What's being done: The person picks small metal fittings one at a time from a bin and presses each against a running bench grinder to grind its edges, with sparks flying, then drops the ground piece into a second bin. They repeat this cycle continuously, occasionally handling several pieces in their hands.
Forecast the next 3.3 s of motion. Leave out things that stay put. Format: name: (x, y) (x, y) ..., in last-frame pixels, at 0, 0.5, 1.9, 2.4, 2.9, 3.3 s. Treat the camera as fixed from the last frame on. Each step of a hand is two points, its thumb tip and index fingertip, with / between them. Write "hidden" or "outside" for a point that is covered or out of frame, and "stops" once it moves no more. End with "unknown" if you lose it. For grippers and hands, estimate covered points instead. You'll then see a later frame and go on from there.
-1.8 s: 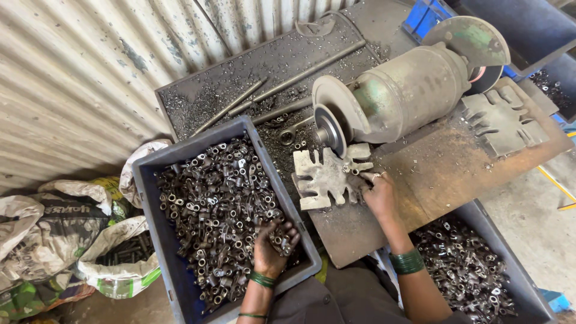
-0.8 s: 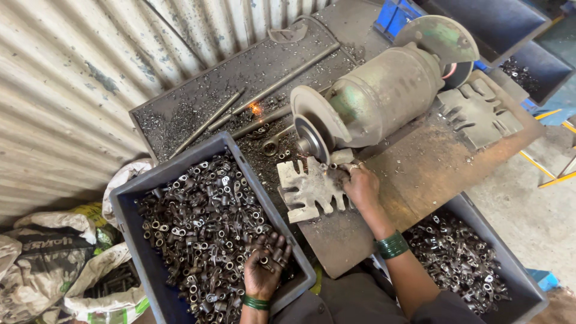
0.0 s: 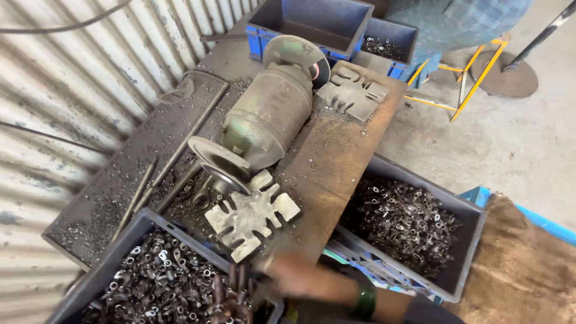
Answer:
dirty cloth rag: (259, 250) (250, 295) (271, 193) (268, 195) (318, 189) (457, 202)
left hand: (223, 303)/(214, 267) (231, 279)/(224, 265) (237, 291)/(228, 284) (243, 289)/(228, 276) (230, 293)/(225, 286) (210, 308)/(219, 308)
right hand: (271, 281)/(256, 267) (243, 298)/(237, 284) (273, 186)/(266, 178) (271, 193)/(268, 181) (316, 196)/(320, 186) (440, 190)/(469, 183)

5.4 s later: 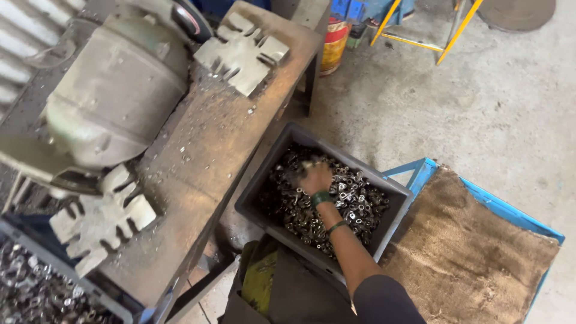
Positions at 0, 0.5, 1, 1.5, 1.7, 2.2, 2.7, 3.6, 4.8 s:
small metal fitting: hidden hidden hidden hidden (139, 206) (111, 187) (110, 183) hidden hidden
dirty cloth rag: hidden hidden (177, 305) (146, 240) (148, 214) (122, 197) (121, 190) (184, 202) hidden
right hand: (287, 167)/(300, 153) (261, 194)/(281, 171) (172, 316)/(162, 285) (154, 251)/(147, 240) (151, 213)/(150, 200) (115, 196)/(112, 182) (110, 187)/(114, 173) (187, 211)/(173, 185) (129, 235)/(114, 225)

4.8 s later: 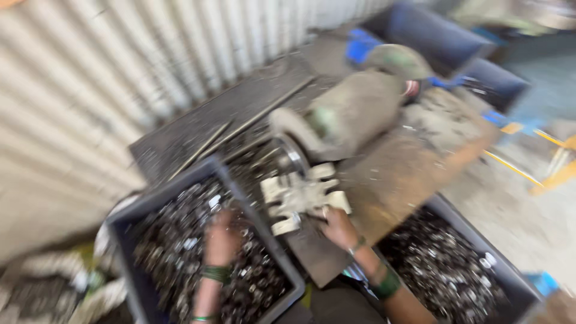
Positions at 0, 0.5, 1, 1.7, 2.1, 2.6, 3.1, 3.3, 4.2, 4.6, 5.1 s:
small metal fitting: hidden hidden hidden hidden hidden (251, 225) (264, 233) (278, 242) (325, 185) (317, 180) (314, 177)
handful of metal fittings: hidden hidden hidden (224, 244) (247, 261) (250, 261) (255, 272) (267, 274) (269, 268) (268, 267) (266, 261)
dirty cloth rag: hidden hidden hidden (322, 191) (322, 188) (321, 193) (414, 232) (326, 241) (331, 197) (324, 190) (321, 187)
right hand: (314, 223)/(307, 210) (310, 195)/(317, 188) (309, 192)/(318, 190) (323, 189)/(326, 180) (326, 184)/(322, 174) (315, 190)/(324, 183) (390, 226)/(397, 218) (335, 246)/(323, 223) (333, 192)/(332, 181) (326, 187)/(323, 176) (324, 181)/(322, 171)

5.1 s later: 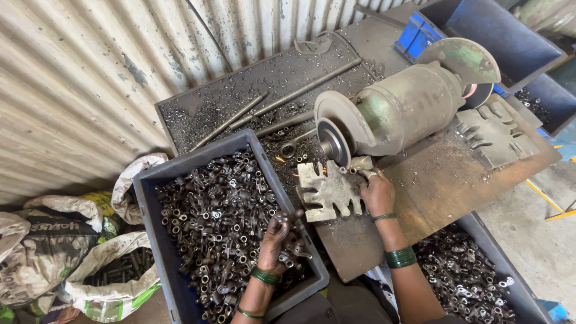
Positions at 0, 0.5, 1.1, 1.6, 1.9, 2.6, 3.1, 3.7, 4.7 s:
small metal fitting: (350, 171) (364, 188) hidden hidden hidden hidden hidden hidden hidden
handful of metal fittings: (290, 247) (283, 236) hidden hidden hidden hidden hidden hidden hidden
dirty cloth rag: (356, 182) (361, 199) (371, 253) (367, 254) (366, 244) (369, 234) (371, 240) (374, 243) (377, 261)
left hand: (286, 224)/(288, 214) (278, 223)/(277, 213) (360, 262)/(359, 240) (370, 280)/(367, 261) (355, 265)/(365, 256) (368, 248)/(365, 240) (373, 253)/(362, 244) (359, 241)/(363, 236) (373, 269)/(371, 254)
right hand: (359, 177)/(359, 166) (363, 197)/(371, 187) (365, 252)/(370, 229) (361, 256)/(369, 218) (352, 236)/(374, 219) (361, 221)/(375, 199) (374, 229)/(380, 201) (370, 243)/(365, 220) (369, 253)/(382, 251)

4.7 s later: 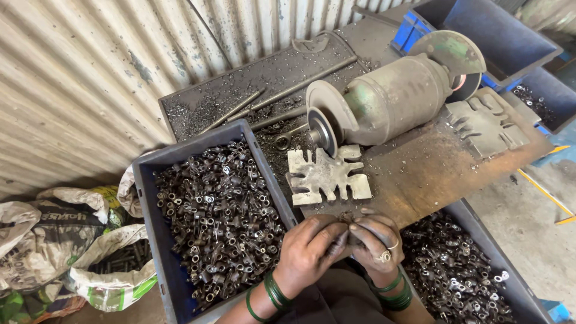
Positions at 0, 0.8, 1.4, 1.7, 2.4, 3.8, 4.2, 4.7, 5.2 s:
dirty cloth rag: (349, 232) (359, 241) (364, 234) (367, 241) (356, 238) (341, 217) (350, 230) (357, 220) (356, 203)
left hand: (345, 240)/(341, 223) (343, 237)/(349, 226) (353, 235)/(347, 221) (352, 240)/(352, 228) (351, 238)/(349, 223) (337, 233)/(332, 218) (355, 240)/(345, 222) (342, 227)/(340, 216) (346, 222)/(349, 206)
right hand: (344, 227)/(354, 223) (351, 234)/(362, 224) (357, 238)/(360, 222) (362, 238)/(361, 228) (347, 246)/(355, 219) (343, 213)/(344, 209) (342, 201)/(347, 189) (345, 212)/(353, 204) (346, 205)/(357, 192)

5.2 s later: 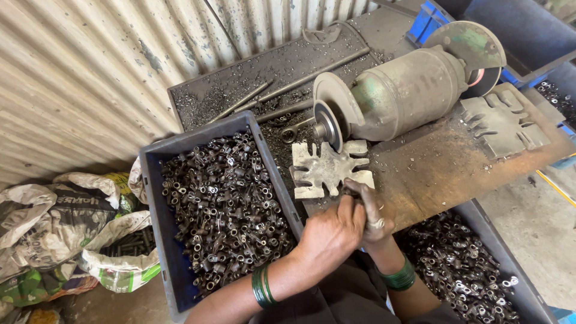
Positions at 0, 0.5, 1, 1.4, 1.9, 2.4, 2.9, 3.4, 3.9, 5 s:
dirty cloth rag: (356, 200) (371, 205) (370, 214) (371, 217) (365, 218) (360, 221) (372, 222) (367, 223) (367, 209) (295, 235)
left hand: (345, 219)/(349, 203) (362, 227)/(359, 209) (361, 229)/(360, 212) (361, 241)/(360, 224) (350, 242)/(354, 222) (348, 243)/(349, 223) (359, 235)/(357, 218) (353, 235)/(352, 220) (351, 238)/(347, 230) (192, 201)/(194, 193)
right hand: (345, 202)/(358, 189) (377, 213)/(368, 196) (367, 208)/(360, 197) (371, 214)/(365, 200) (350, 237)/(370, 200) (346, 214)/(366, 199) (373, 224)/(373, 204) (361, 220)/(348, 206) (364, 203)/(364, 194) (287, 240)/(284, 225)

